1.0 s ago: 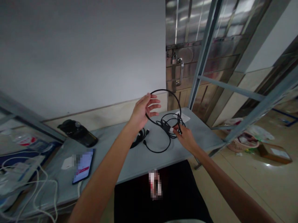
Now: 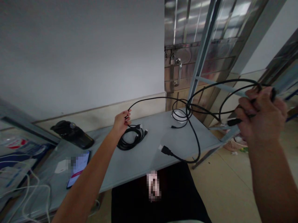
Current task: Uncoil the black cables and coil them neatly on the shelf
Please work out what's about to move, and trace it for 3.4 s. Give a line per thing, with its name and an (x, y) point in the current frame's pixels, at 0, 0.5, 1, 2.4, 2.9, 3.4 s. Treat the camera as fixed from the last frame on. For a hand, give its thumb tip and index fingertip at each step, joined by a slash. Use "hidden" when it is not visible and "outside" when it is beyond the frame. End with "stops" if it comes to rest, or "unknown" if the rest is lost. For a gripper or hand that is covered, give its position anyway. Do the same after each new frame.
black cable with plugs: (228, 105) (229, 111) (214, 119) (211, 96) (294, 74) outside
black cable with plugs: (175, 107) (173, 111) (171, 112) (178, 118) (163, 117) (162, 119)
left hand: (131, 113)/(130, 111) (133, 115)/(131, 113) (139, 116)/(137, 114) (182, 121)/(179, 119) (161, 119)/(159, 117) (156, 120)/(154, 118)
right hand: (263, 88)/(263, 100) (268, 96)/(271, 104) (236, 106)/(234, 116) (249, 54)/(229, 76) unknown

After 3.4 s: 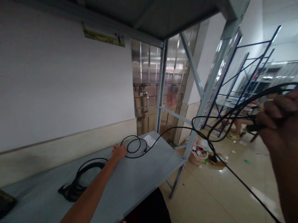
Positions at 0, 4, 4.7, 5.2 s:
black cable with plugs: (233, 118) (109, 200) outside outside
left hand: (128, 148)/(125, 146) outside outside outside
right hand: outside/(294, 98) (154, 164)/(152, 173) outside outside

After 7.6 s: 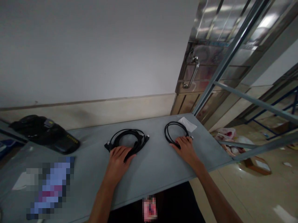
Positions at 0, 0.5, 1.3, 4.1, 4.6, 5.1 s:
black cable with plugs: (177, 134) (195, 150) (157, 182) (149, 190) outside (138, 215)
left hand: (133, 154)/(132, 150) (131, 151)/(129, 146) (142, 179)/(149, 175) (97, 219)/(92, 209) outside/(108, 209) outside
right hand: (171, 143)/(175, 144) (193, 157)/(190, 168) (163, 206)/(152, 211) (161, 222)/(153, 214) unknown

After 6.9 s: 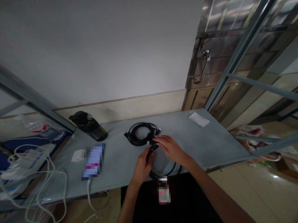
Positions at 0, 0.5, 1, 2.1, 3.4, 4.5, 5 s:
black cable with plugs: (164, 161) (161, 163) (160, 164) (142, 132) (144, 134) hidden hidden
bundle of coiled black cables: (142, 133) (142, 133) (142, 133) (142, 133) (144, 136) (167, 137) (167, 137)
left hand: (154, 153)/(156, 151) (154, 154)/(148, 146) (149, 151)/(147, 150) (136, 150)/(136, 141) (138, 149)/(138, 146) (146, 148)/(147, 150) (145, 148)/(146, 151)
right hand: (158, 145)/(152, 141) (154, 153)/(149, 152) (151, 157)/(152, 154) (138, 117)/(143, 121) (144, 147)/(145, 142) unknown

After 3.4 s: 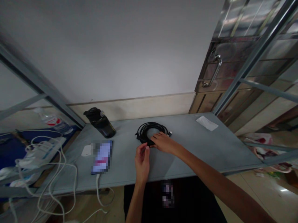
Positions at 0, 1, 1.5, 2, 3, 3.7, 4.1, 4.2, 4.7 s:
bundle of coiled black cables: (153, 135) (180, 137) (180, 137) (180, 137) (180, 137) (180, 137) (179, 136) (177, 136) (194, 137)
left hand: (148, 147)/(147, 145) (155, 147)/(155, 150) (155, 147)/(154, 150) (154, 147)/(154, 150) (178, 155)/(175, 141) (165, 156)/(166, 145) (145, 161)/(142, 153) stops

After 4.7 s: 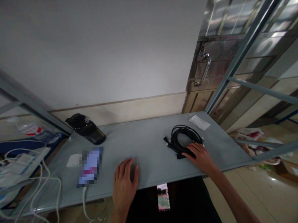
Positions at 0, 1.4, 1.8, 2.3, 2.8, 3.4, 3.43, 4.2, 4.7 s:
black cable with plugs: hidden hidden hidden hidden hidden (216, 102) (220, 99) (159, 162) hidden
left hand: (137, 168)/(135, 160) (137, 167)/(135, 163) (137, 167)/(135, 164) (136, 167)/(135, 163) (136, 168)/(134, 164) (136, 169)/(133, 164) (136, 169)/(133, 164) (121, 213)/(131, 204) unknown
right hand: (183, 153)/(185, 149) (184, 150)/(187, 148) (184, 150)/(187, 148) (185, 150)/(187, 148) (184, 143)/(186, 143) (234, 104)/(224, 117) (244, 101)/(230, 117) (186, 162)/(178, 174) unknown

